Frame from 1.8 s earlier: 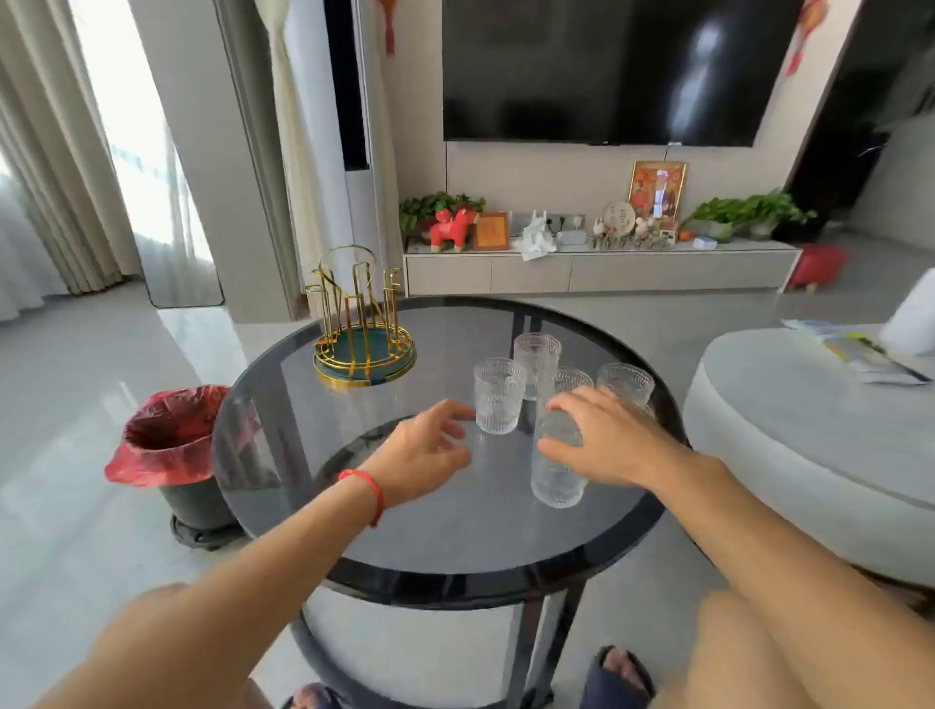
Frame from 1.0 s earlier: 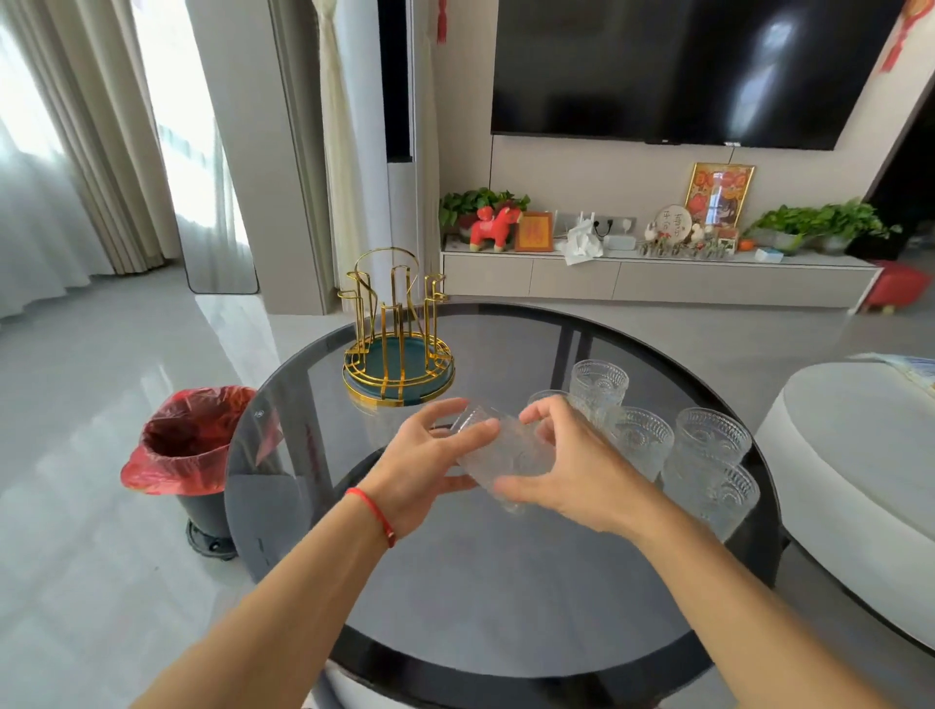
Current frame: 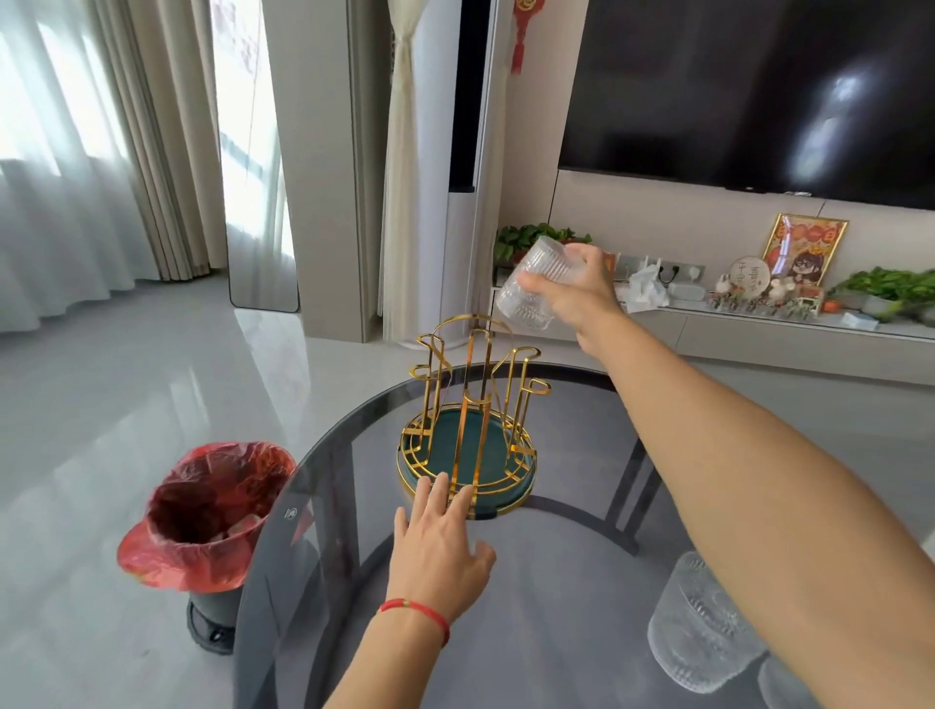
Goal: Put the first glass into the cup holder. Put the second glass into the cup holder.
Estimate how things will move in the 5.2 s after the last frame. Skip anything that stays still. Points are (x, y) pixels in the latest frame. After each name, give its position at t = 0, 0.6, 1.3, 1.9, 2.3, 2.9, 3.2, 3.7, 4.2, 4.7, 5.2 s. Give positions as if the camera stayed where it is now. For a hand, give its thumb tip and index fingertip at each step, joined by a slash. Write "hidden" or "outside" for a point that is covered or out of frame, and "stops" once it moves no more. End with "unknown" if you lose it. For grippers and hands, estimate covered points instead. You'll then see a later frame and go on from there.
clear ribbed glass: (536, 282) (479, 354) stops
clear ribbed glass: (703, 626) (703, 626) (703, 626) (703, 640) (652, 598) (579, 574) (557, 450) (477, 256) (436, 298) (417, 323) (420, 362)
left hand: (485, 535)/(470, 476) (483, 545)/(468, 474) (509, 557)/(488, 483) (579, 649)/(566, 590) (621, 582)/(592, 588) (546, 486)/(547, 482) (485, 550)/(491, 488) (451, 540)/(462, 473) (458, 524)/(463, 471) stops
right hand: (517, 280)/(563, 250) (485, 366)/(473, 316) (606, 427)/(583, 412) (713, 659)/(657, 554) (673, 637)/(678, 534) (555, 575)/(575, 490) (547, 437)/(567, 393) (466, 231)/(506, 223) (416, 293)/(452, 255) (391, 319)/(421, 279) (407, 356)/(434, 316)

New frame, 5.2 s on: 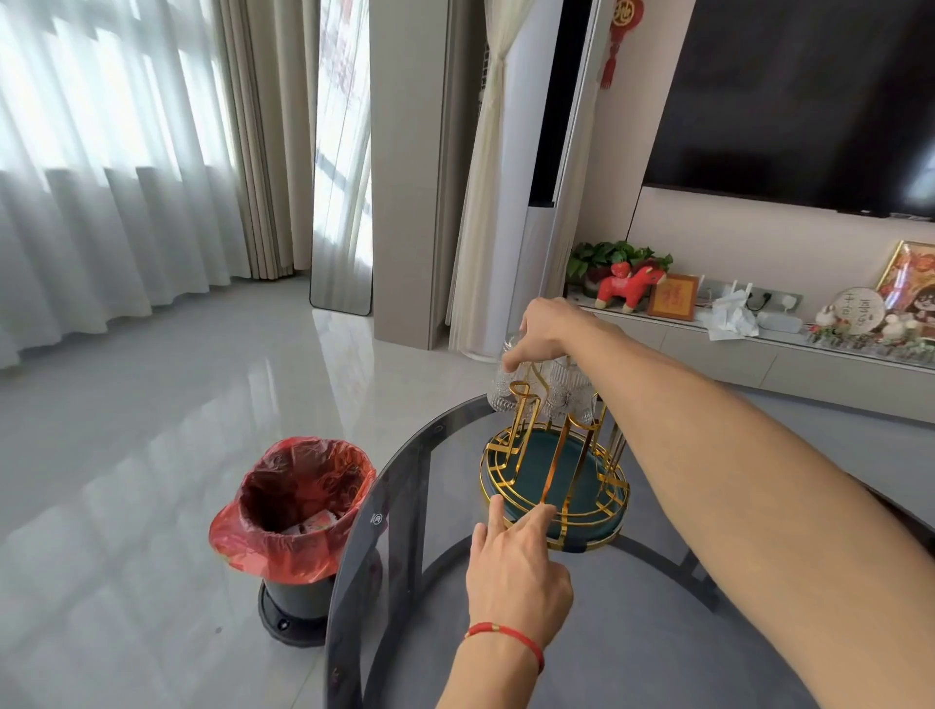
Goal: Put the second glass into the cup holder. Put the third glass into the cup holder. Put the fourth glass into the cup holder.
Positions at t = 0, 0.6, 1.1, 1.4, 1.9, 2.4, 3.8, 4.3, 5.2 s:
clear ribbed glass: (932, 675) (932, 675) (932, 675) (932, 675) (915, 665) (755, 659) (650, 362) (620, 410) (630, 403)
left hand: (545, 559)/(557, 502) (543, 561)/(553, 504) (577, 563)/(579, 497) (703, 646)/(698, 569) (740, 682)/(725, 611) (697, 596)/(700, 609) (595, 585)/(593, 525) (595, 586)/(598, 528) (745, 707)/(751, 637)
right hand: (501, 370)/(528, 330) (522, 319)/(539, 327) (696, 334)/(663, 370) (879, 575)/(861, 556) (856, 634)/(879, 566) (755, 656)/(752, 587) (621, 353)/(674, 317) (600, 406)/(626, 364) outside

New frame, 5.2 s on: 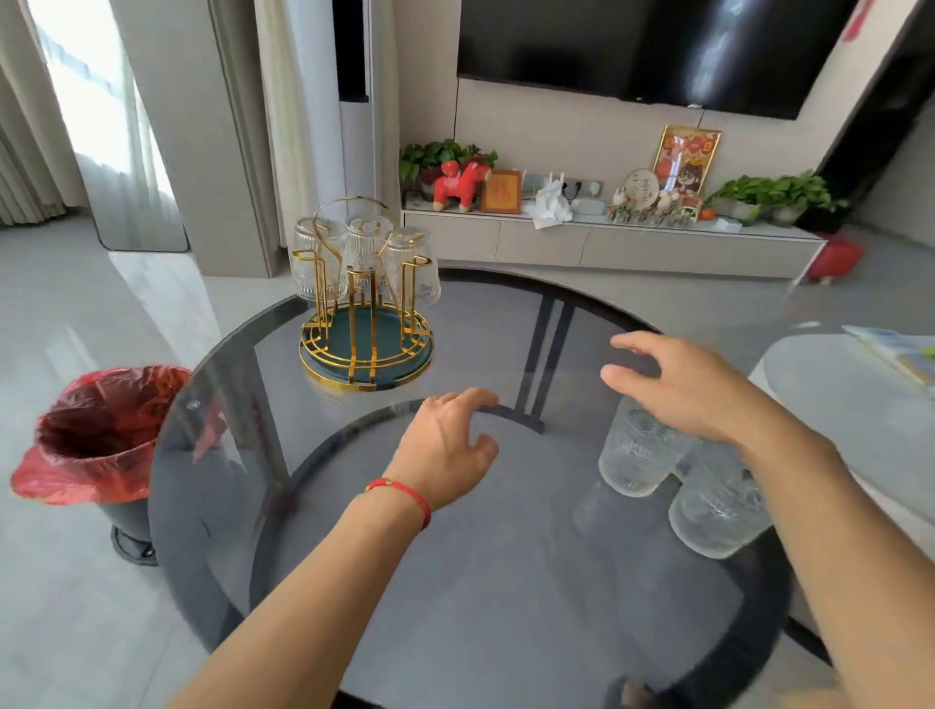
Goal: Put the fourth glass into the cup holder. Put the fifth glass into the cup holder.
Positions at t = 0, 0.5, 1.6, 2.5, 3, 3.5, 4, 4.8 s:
clear ribbed glass: (643, 446) (619, 431) (452, 253) (405, 270) (413, 291) stops
clear ribbed glass: (720, 504) (720, 504) (720, 504) (720, 504) (720, 504) (720, 504) (771, 538) (450, 423)
left hand: (485, 433)/(493, 394) (525, 453)/(534, 435) (403, 399)/(395, 365) (400, 401)/(393, 367) (403, 401)/(395, 366) (470, 402)/(473, 361) (545, 474)/(553, 418) (459, 386)/(417, 352)
right hand: (603, 367)/(608, 340) (608, 449)/(607, 376) (429, 244)/(482, 200) (388, 279)/(418, 222) (395, 299)/(440, 240) (536, 418)/(526, 394) (686, 448)/(769, 435) (433, 439)/(449, 378)

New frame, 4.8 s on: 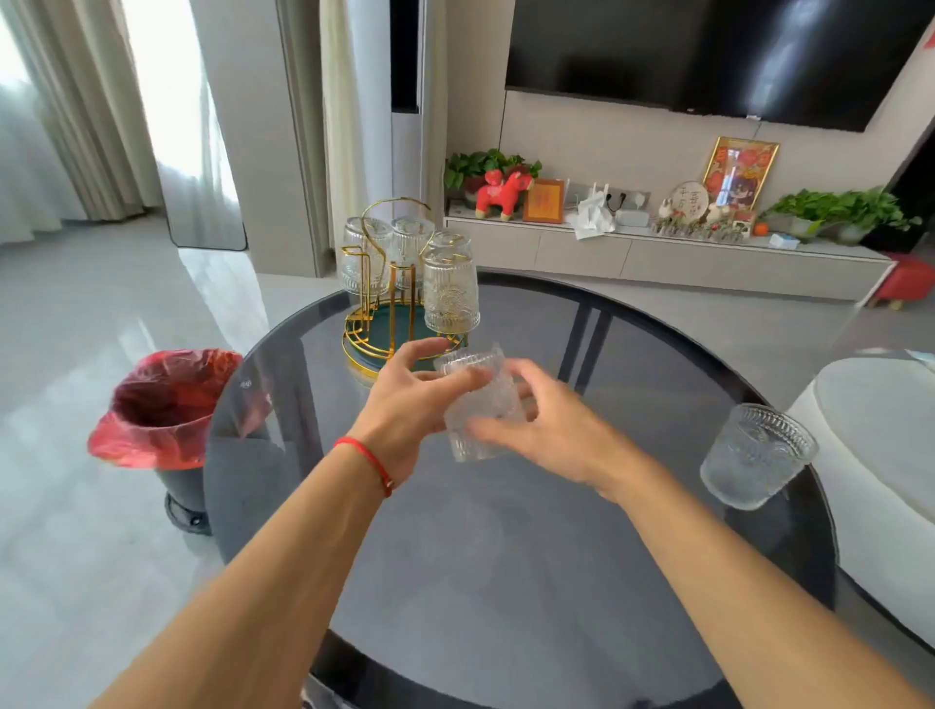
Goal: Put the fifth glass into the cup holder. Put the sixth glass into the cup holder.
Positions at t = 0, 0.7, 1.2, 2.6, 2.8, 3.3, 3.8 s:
clear ribbed glass: (481, 402) (371, 208) (362, 263) (361, 280) stops
clear ribbed glass: (755, 456) hidden hidden (742, 461) (700, 452) (504, 392) (404, 241)
left hand: (491, 377)/(454, 344) (383, 346)/(382, 333) (370, 358)/(364, 339) (515, 437)/(532, 421) (549, 456)/(559, 442) (511, 372)/(468, 336) (359, 308)/(356, 311)
right hand: (464, 424)/(482, 370) (344, 208)/(398, 161) (340, 258)/(385, 216) (715, 450)/(755, 415) (675, 450)/(700, 404) (477, 402)/(513, 336) (378, 249)/(432, 184)

